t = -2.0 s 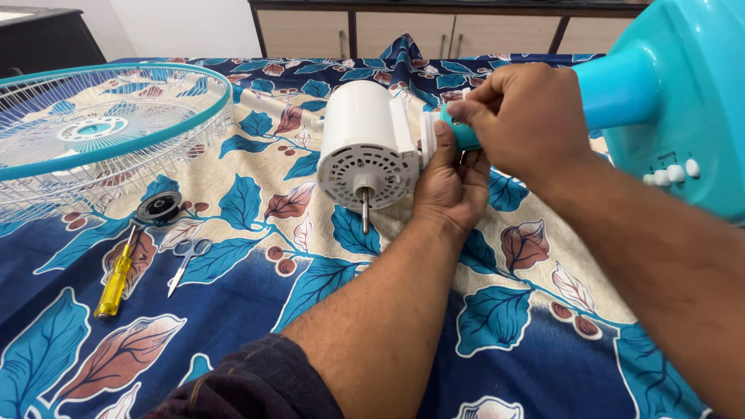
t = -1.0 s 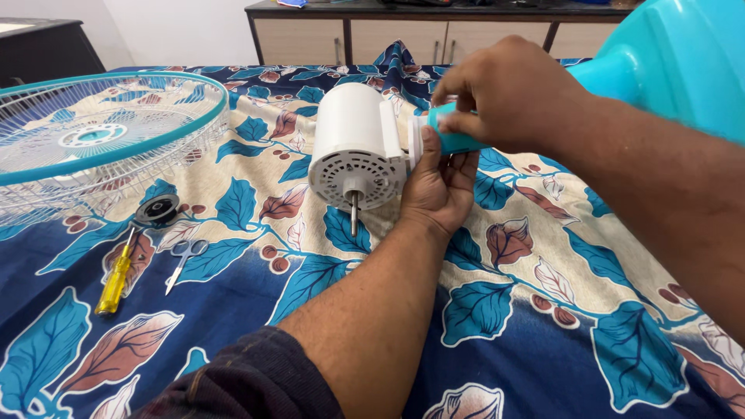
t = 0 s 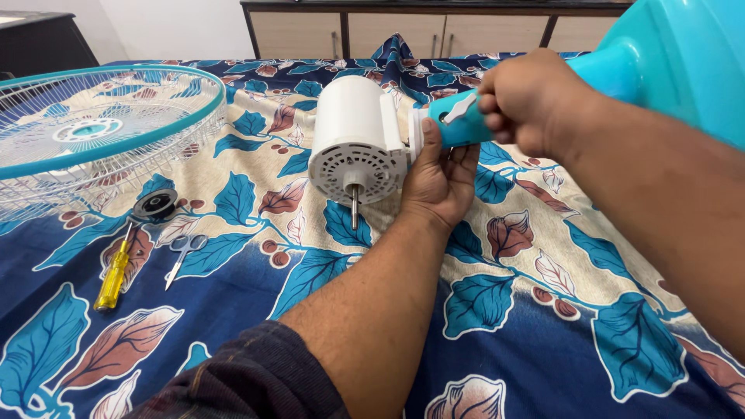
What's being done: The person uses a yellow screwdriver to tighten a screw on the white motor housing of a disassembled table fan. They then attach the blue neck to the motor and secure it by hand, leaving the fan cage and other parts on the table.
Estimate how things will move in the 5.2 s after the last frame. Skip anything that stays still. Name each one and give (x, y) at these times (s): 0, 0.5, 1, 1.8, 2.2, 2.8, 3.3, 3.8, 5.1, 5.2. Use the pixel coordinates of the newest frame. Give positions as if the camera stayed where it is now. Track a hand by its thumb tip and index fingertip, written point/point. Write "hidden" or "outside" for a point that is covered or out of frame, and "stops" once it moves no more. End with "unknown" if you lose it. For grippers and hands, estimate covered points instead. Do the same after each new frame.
teal table fan body with white motor: (567, 87) (565, 92) (564, 93) (561, 96) (560, 97) (549, 103) (552, 103) (553, 107) (547, 121) (547, 121)
left hand: (426, 124)/(447, 119) (427, 125)/(448, 120) (425, 127)/(446, 122) (428, 121)/(450, 122) (429, 125)/(451, 121) (423, 137)/(447, 138) (427, 126)/(450, 123) (422, 127)/(445, 127) (369, 201)/(311, 143) (371, 202)/(310, 143)
right hand: (477, 75)/(477, 82) (465, 87)/(467, 57) (447, 108)/(458, 67) (455, 103)/(456, 67) (468, 101)/(474, 77) (450, 125)/(470, 87) (453, 126)/(457, 99) (471, 147)/(469, 91) (478, 161)/(470, 108) (479, 162)/(481, 112)

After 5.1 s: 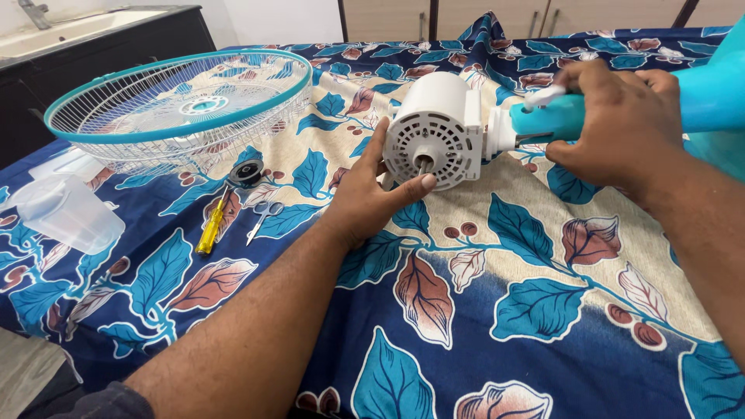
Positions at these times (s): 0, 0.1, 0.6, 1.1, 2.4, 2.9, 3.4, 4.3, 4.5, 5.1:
right hand: (556, 150)/(553, 92) (557, 151)/(566, 96) (554, 148)/(551, 83) (554, 146)/(565, 97) (548, 149)/(565, 79) (551, 155)/(549, 87) (551, 150)/(563, 103) (549, 152)/(556, 81) (549, 148)/(575, 103) (549, 147)/(572, 107)

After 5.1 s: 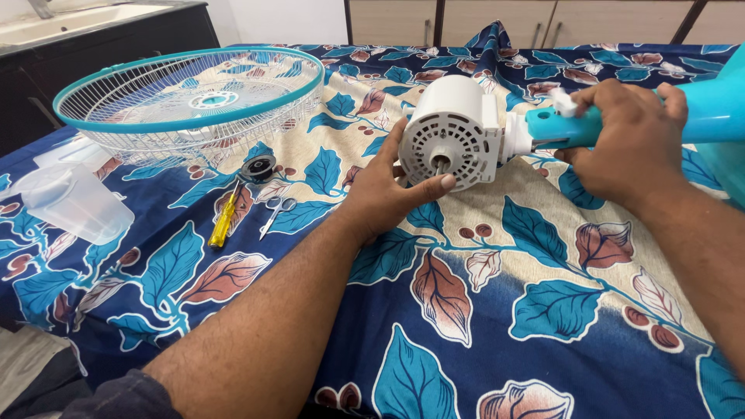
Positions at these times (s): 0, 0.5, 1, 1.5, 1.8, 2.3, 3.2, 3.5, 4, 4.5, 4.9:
right hand: (559, 155)/(584, 116) (566, 113)/(565, 93) (592, 62)/(605, 46) (566, 80)/(589, 80) (567, 105)/(569, 87) (602, 68)/(607, 59) (575, 76)/(579, 59) (567, 110)/(574, 93) (557, 114)/(554, 88) (537, 97)/(583, 72) (557, 124)/(557, 104)

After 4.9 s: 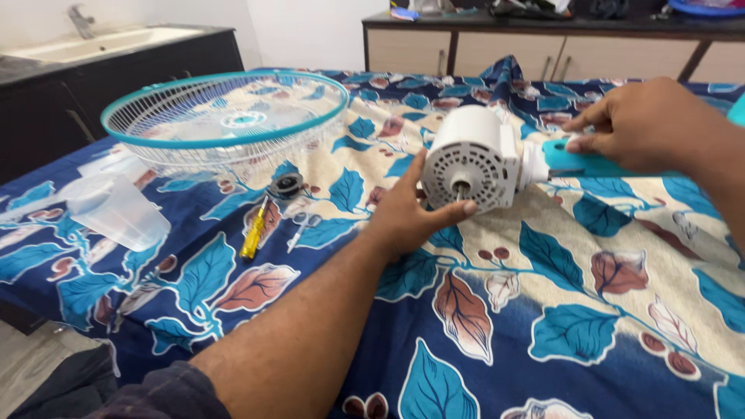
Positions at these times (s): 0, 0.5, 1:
teal table fan body with white motor: (666, 152) (646, 142) (649, 141)
right hand: (571, 148)/(570, 129) (580, 131)/(574, 118) (568, 143)/(589, 162)

